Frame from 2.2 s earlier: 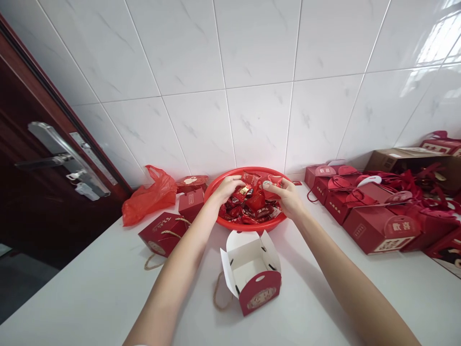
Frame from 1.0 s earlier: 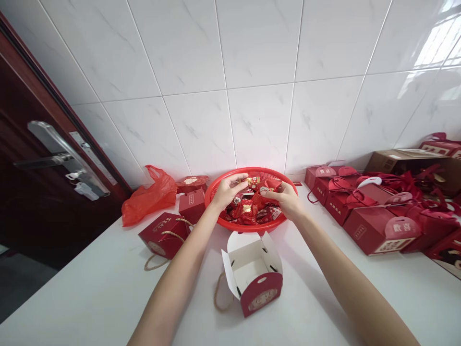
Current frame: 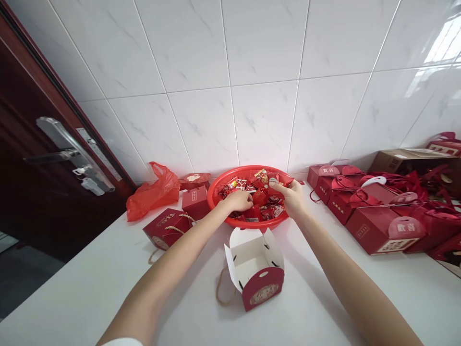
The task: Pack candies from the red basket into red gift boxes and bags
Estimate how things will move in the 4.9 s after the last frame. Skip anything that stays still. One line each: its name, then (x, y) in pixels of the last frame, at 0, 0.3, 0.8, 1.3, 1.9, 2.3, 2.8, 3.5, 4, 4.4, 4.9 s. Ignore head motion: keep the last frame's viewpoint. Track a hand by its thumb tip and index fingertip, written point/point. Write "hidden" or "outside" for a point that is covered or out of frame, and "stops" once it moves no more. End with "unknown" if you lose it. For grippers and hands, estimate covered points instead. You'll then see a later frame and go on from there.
red gift box with rope handles: (256, 270) (256, 270) (256, 270) (256, 270) (256, 270) (256, 270) (256, 270) (257, 275) (256, 280) (253, 292) (251, 288)
handful of red wrapped candies: (278, 185) (277, 186) (277, 184) (278, 184) (277, 186) (282, 185) (272, 202) (268, 224) (269, 229) (255, 268) (251, 285)
small red and white wrapped candies: hidden hidden hidden (245, 191) (240, 185) (239, 212) (248, 279) (248, 279) (248, 279) (248, 279) hidden
left hand: (251, 207)/(252, 210) (248, 215)/(257, 215) (247, 217)/(253, 216) (251, 193)/(246, 196) (246, 183)/(242, 183) (237, 216)/(240, 212) (245, 224)/(252, 204) (240, 263)/(239, 252) (235, 275)/(238, 265) (233, 277)/(233, 271) (240, 274)/(238, 258)
right hand: (268, 182)/(271, 180) (268, 182)/(270, 179) (267, 183)/(270, 180) (268, 181)/(271, 178) (268, 183)/(270, 181) (271, 181)/(273, 183) (259, 212)/(262, 213) (254, 240)/(253, 224) (264, 227)/(260, 219) (257, 272)/(239, 268) (275, 272)/(270, 261)

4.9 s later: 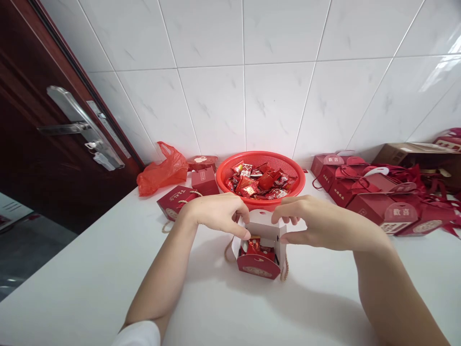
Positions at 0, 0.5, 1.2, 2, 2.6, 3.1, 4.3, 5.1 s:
red gift box with rope handles: (259, 250) (259, 254) (258, 250) (266, 238) (277, 241) (342, 246) hidden (425, 244)
left hand: (249, 239)/(246, 228) (272, 254)/(269, 239) (257, 243)/(259, 230) (262, 223)/(260, 216) (291, 273)/(297, 210) (279, 258)/(288, 238) (272, 248)/(278, 243) (209, 191)/(210, 187)
right hand: (281, 238)/(277, 230) (272, 243)/(267, 241) (288, 244)/(286, 239) (289, 211)/(285, 212) (274, 220)/(273, 222) (388, 222)/(384, 227) unknown

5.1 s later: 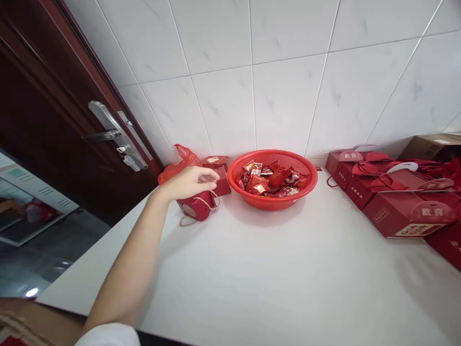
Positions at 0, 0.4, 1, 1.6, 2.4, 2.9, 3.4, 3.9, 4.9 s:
red gift box with rope handles: (197, 204) (197, 206) (260, 232) (278, 235) (278, 242) (275, 236) (270, 225) (257, 231) (262, 234)
left hand: (220, 188)/(221, 185) (205, 213)/(205, 187) (257, 221)/(266, 197) (259, 202)/(265, 198) (273, 266)/(291, 224) (270, 262)/(291, 221) (271, 234)/(271, 207) (243, 219)/(255, 206) (246, 240)/(249, 216)

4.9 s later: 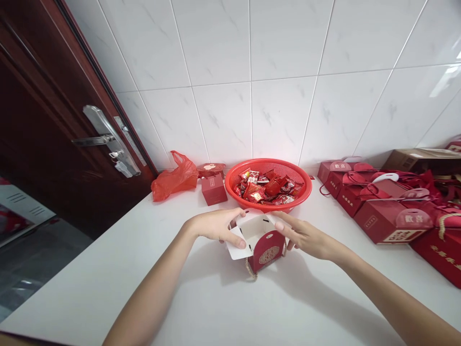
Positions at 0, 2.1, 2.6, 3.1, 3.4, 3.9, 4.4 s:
handful of red and gold wrapped candies: hidden (268, 176) (285, 175) (285, 177) (285, 174) (290, 174) (290, 174)
left hand: (246, 249)/(247, 223) (275, 182)/(261, 184) (252, 175)/(251, 167) (268, 205)/(260, 207) (272, 208)/(266, 211) (274, 187)/(266, 194) (268, 175)/(268, 172)
right hand: (272, 225)/(263, 216) (266, 176)/(269, 178) (285, 165)/(288, 170) (285, 171)/(291, 172) (283, 171)/(288, 171) (287, 169)/(290, 169) (287, 166)/(291, 170)

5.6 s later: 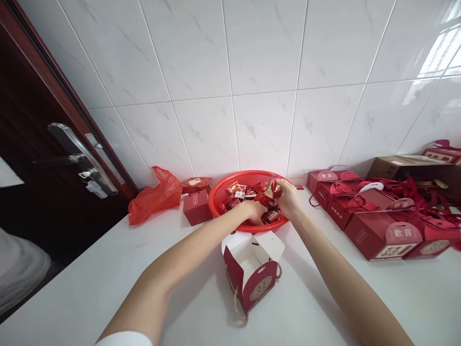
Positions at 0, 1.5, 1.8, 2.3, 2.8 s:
handful of red and gold wrapped candies: (274, 190) (271, 189) (269, 189) (260, 202) (252, 252)
left hand: (263, 228)/(262, 222) (252, 189)/(253, 182) (252, 203)/(256, 191) (228, 252)/(242, 248) (217, 282)/(231, 246)
right hand: (274, 180)/(274, 183) (267, 183)/(272, 186) (267, 183)/(272, 187) (254, 205)/(260, 205) (250, 253)/(254, 253)

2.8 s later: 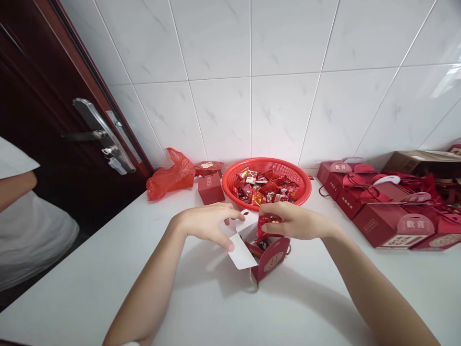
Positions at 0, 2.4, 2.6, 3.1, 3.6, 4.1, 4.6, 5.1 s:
red gift box with rope handles: (262, 248) (260, 262) (261, 263) (262, 262) (276, 265) (272, 263) (278, 257) (282, 247)
left hand: (233, 250)/(244, 223) (249, 258)/(255, 234) (263, 272)/(255, 248) (274, 254)/(254, 248) (278, 271)/(276, 249) (272, 265)/(277, 235) (277, 252)/(275, 215) (274, 213)/(281, 193)

